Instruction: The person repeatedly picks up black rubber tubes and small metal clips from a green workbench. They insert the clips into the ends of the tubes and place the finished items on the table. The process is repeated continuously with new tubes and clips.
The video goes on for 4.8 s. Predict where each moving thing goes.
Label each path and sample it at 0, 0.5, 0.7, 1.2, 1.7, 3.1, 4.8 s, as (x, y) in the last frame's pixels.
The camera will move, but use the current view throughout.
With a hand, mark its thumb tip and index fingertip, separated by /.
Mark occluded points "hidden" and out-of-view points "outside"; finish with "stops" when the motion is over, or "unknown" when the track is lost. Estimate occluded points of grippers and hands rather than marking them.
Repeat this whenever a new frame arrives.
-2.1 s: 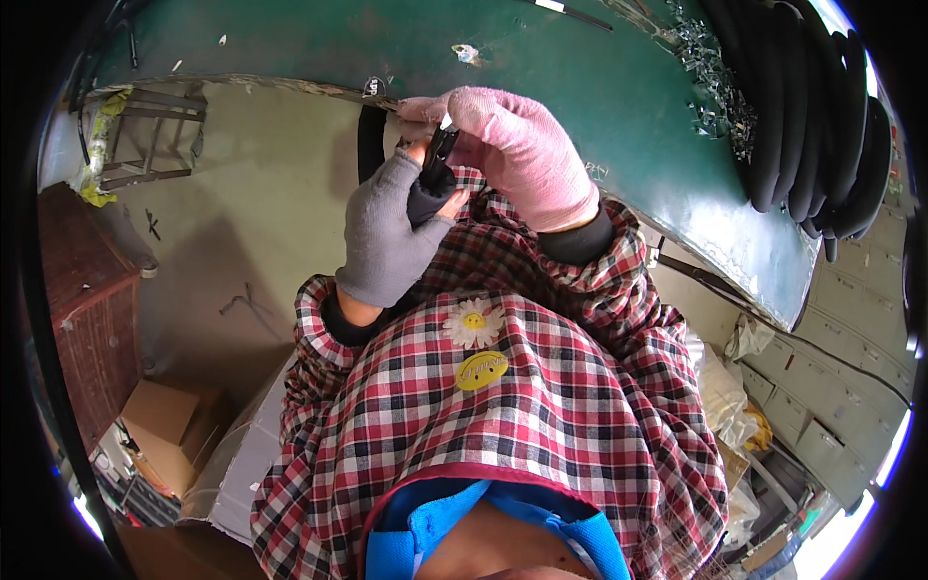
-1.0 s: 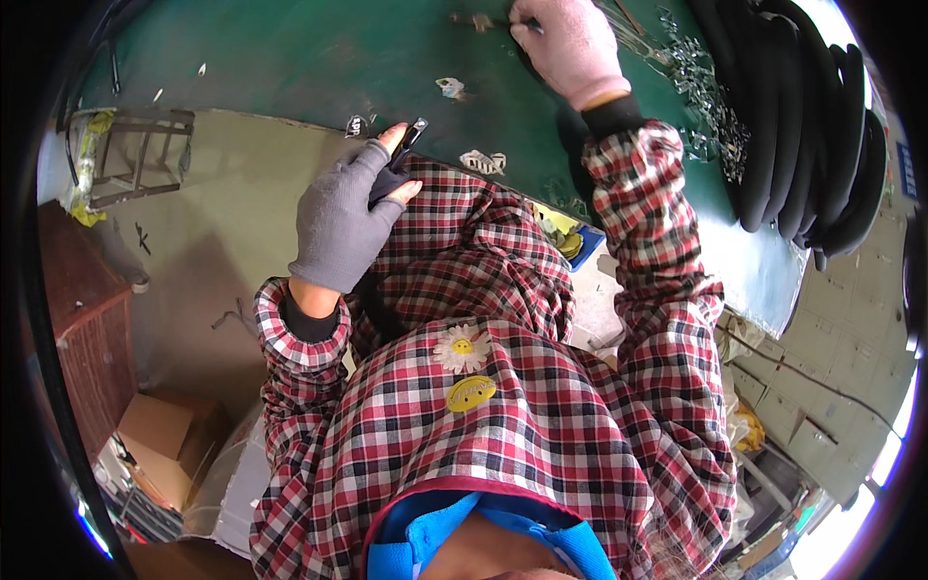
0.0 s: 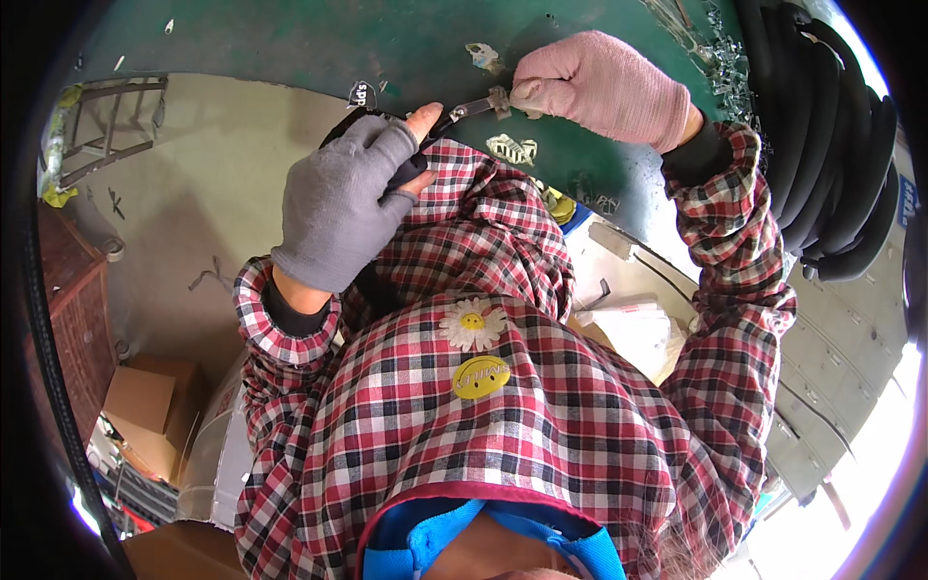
flat metal tool with black handle and white band: (512, 100) (507, 113) (504, 117) (487, 128) (484, 131) (622, 2) (622, 2)
right hand: (513, 103)/(513, 96) (517, 113)/(538, 105) (514, 119)/(538, 111) (496, 123)/(518, 114) (488, 120)/(504, 111) (797, 207)/(823, 189) (722, 155)/(736, 149)

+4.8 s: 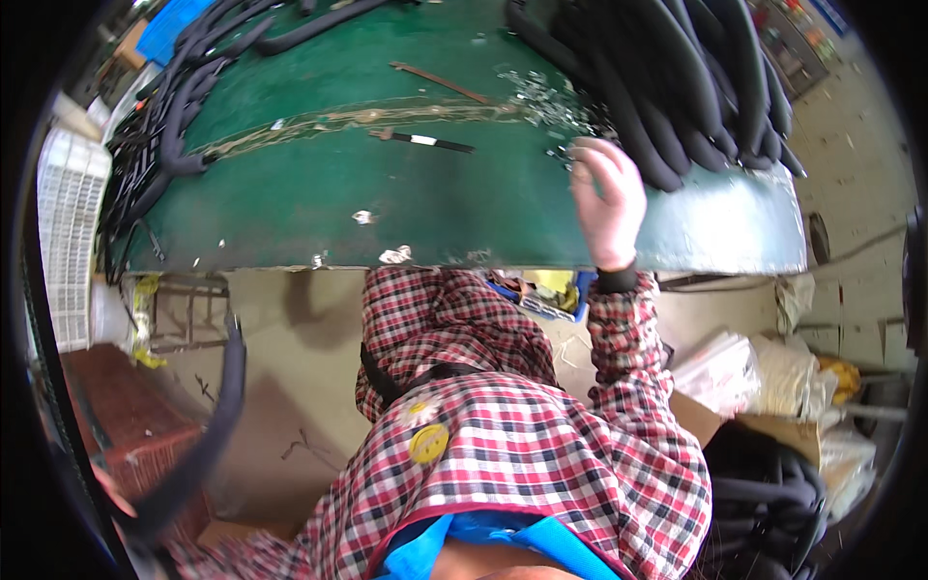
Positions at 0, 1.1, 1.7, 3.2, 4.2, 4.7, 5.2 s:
black foam-covered curved tube: (212, 435) (323, 306) (335, 319) (366, 310) (379, 305) (360, 301) (364, 307)
flat metal tool with black handle and white band: (422, 139) (422, 139) (422, 139) (422, 139) (422, 139) (416, 156) (421, 222)
small metal spring clip: hidden (361, 293) (370, 318) (389, 244) (385, 246) (384, 247) (392, 256)
left hand: (109, 509)/(87, 473) (356, 309)/(325, 288) (366, 326)/(331, 301) (394, 315)/(361, 284) (404, 310)/(367, 278) (381, 310)/(363, 268) (384, 319)/(370, 275)
right hand: (579, 166)/(578, 153) (364, 302)/(357, 294) (371, 305)/(361, 305) (403, 218)/(384, 230) (392, 235)/(376, 246) (425, 150)/(427, 144) (432, 222)/(426, 218)

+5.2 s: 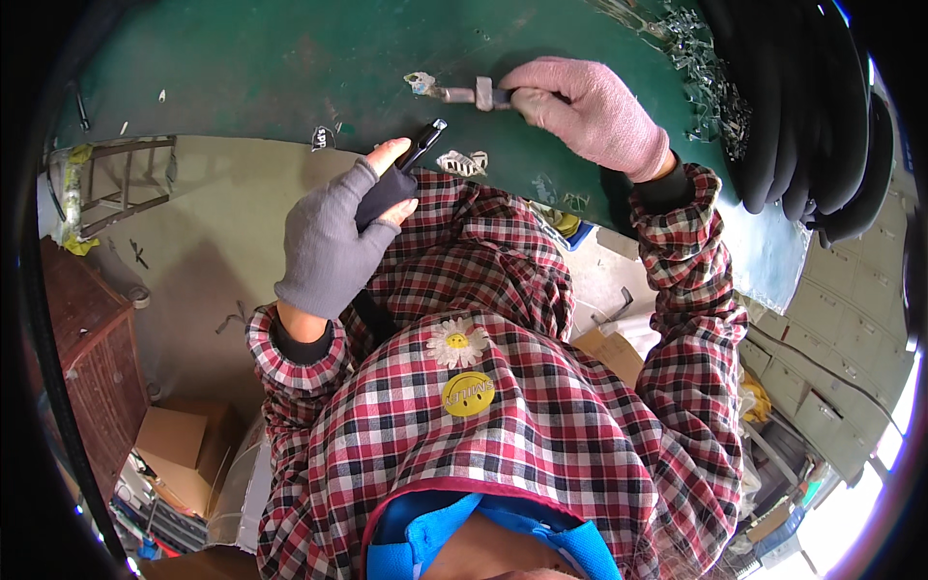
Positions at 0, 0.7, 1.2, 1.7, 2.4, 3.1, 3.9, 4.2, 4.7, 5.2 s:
black foam-covered curved tube: (389, 188) (403, 219) (405, 222) (398, 218) (242, 373) (376, 216) (308, 212) (344, 204) (371, 200) (357, 224)
flat metal tool with black handle and white band: (505, 99) (498, 126) (482, 139) (470, 142) (528, 3) stops
small metal spring clip: (439, 125) (454, 149) hidden hidden hidden hidden hidden hidden hidden hidden
small metal spring clip: hidden hidden hidden hidden hidden hidden (676, 116) (627, 113) (567, 134) (481, 171)
left hand: (400, 203)/(401, 141) (408, 228)/(413, 162) (420, 232)/(423, 164) (408, 225)/(418, 162) (120, 476)/(76, 424) (396, 232)/(382, 159) (334, 208)/(313, 167) (393, 227)/(342, 178) (393, 203)/(351, 160) (378, 225)/(348, 191)
right hand: (517, 103)/(507, 95) (504, 133)/(528, 124) (487, 140)/(520, 129) (473, 140)/(499, 135) (416, 256)/(415, 236) (608, 182)/(607, 168) (668, 125)/(672, 107) (632, 119)/(637, 120) (399, 193)/(404, 185) (394, 215)/(414, 234)

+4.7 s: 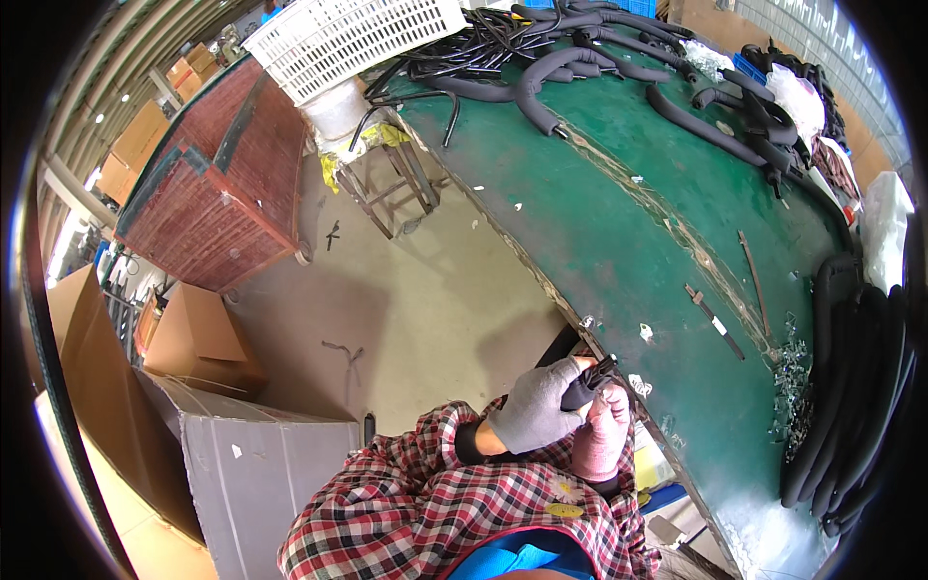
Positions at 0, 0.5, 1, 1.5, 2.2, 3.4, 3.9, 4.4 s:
black foam-covered curved tube: (581, 389) (572, 394) (576, 394) (592, 413) (604, 421) (609, 382) (610, 388) (610, 398)
flat metal tool with black handle and white band: (718, 325) (718, 325) (718, 325) (718, 325) hidden (696, 364) (657, 386) (654, 394)
small metal spring clip: (695, 422) (641, 416) (572, 404) (630, 386) hidden (621, 368) (623, 380) (622, 395)
left hand: (589, 399)/(591, 360) (571, 404)/(574, 374) (566, 409)/(575, 372) (585, 422)/(591, 383) (587, 424)/(600, 391) (599, 389)/(601, 363) (597, 397)/(599, 376) (593, 408)/(600, 386)
right hand: (595, 397)/(600, 395) (586, 406)/(584, 424) (592, 405)/(567, 395) (640, 393)/(629, 374) (633, 398)/(618, 388) (690, 372)/(692, 362) (656, 388)/(659, 385) (653, 397)/(664, 402)

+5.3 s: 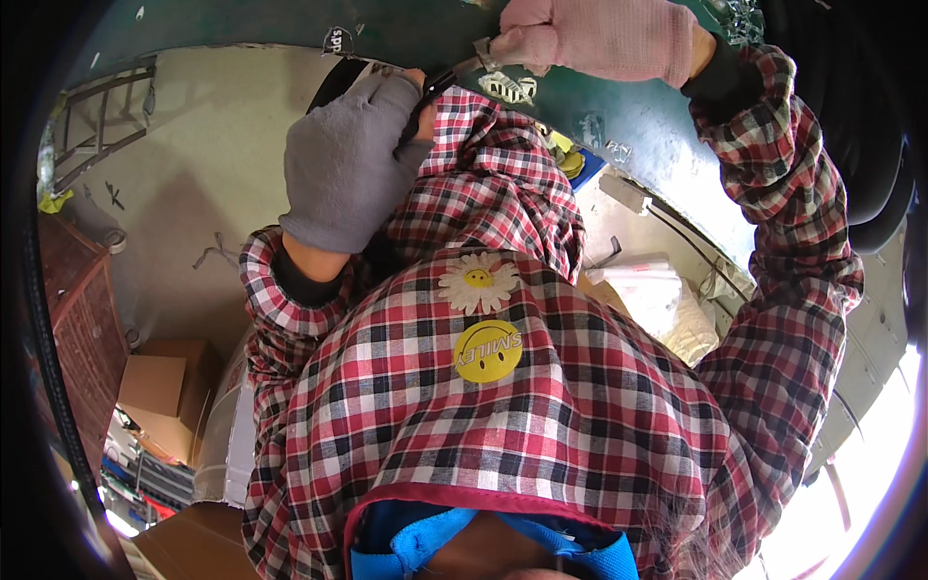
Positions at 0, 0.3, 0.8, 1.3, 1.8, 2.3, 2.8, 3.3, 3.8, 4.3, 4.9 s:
black foam-covered curved tube: (413, 119) (411, 119) (395, 106) (257, 365) hidden hidden (894, 189) stops
black foam-covered curved tube: hidden hidden hidden hidden hidden hidden hidden hidden (330, 69) (330, 73) (353, 89)
flat metal tool with black handle and white band: (497, 51) (490, 52) (506, 32) outside stops
left hand: (428, 114)/(413, 81) (426, 111)/(410, 79) (393, 111)/(387, 74) unknown
right hand: (496, 52)/(534, 47) (491, 53)/(532, 48) (507, 31)/(529, 33) (334, 226)/(289, 138) unknown

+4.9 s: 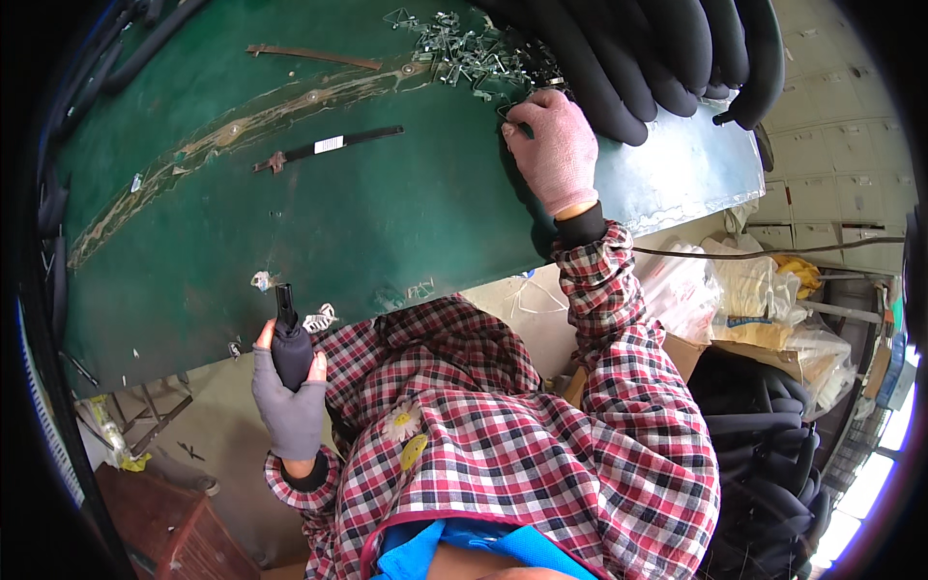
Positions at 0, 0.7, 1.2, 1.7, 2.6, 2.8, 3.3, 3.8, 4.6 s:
black foam-covered curved tube: (291, 351) (294, 379) (279, 361) (286, 365) (342, 353) (344, 349) (306, 329) (314, 343) (335, 359)
flat metal tool with black handle and white band: (329, 145) (329, 145) (329, 145) (329, 145) (329, 145) (329, 145) (307, 148) (333, 230) (338, 269)
small metal spring clip: (508, 113) (321, 362) (312, 354) (306, 352) (310, 307) (306, 296) (299, 273) (313, 284) (336, 299)
left hand: (313, 357)/(277, 316) (318, 378)/(279, 349) (306, 361)/(269, 342) (310, 358)/(263, 336) (352, 349)/(310, 324) (354, 348)/(313, 323) (318, 331)/(284, 292) (325, 345)/(297, 300) (338, 361)/(313, 308)
right hand: (509, 125)/(512, 121) (325, 354)/(330, 359) (314, 358)/(294, 342) (312, 349)/(297, 334) (306, 291)/(304, 302) (309, 293)/(306, 300) (313, 145)/(316, 133) (344, 233)/(342, 229) (342, 276)/(355, 256)

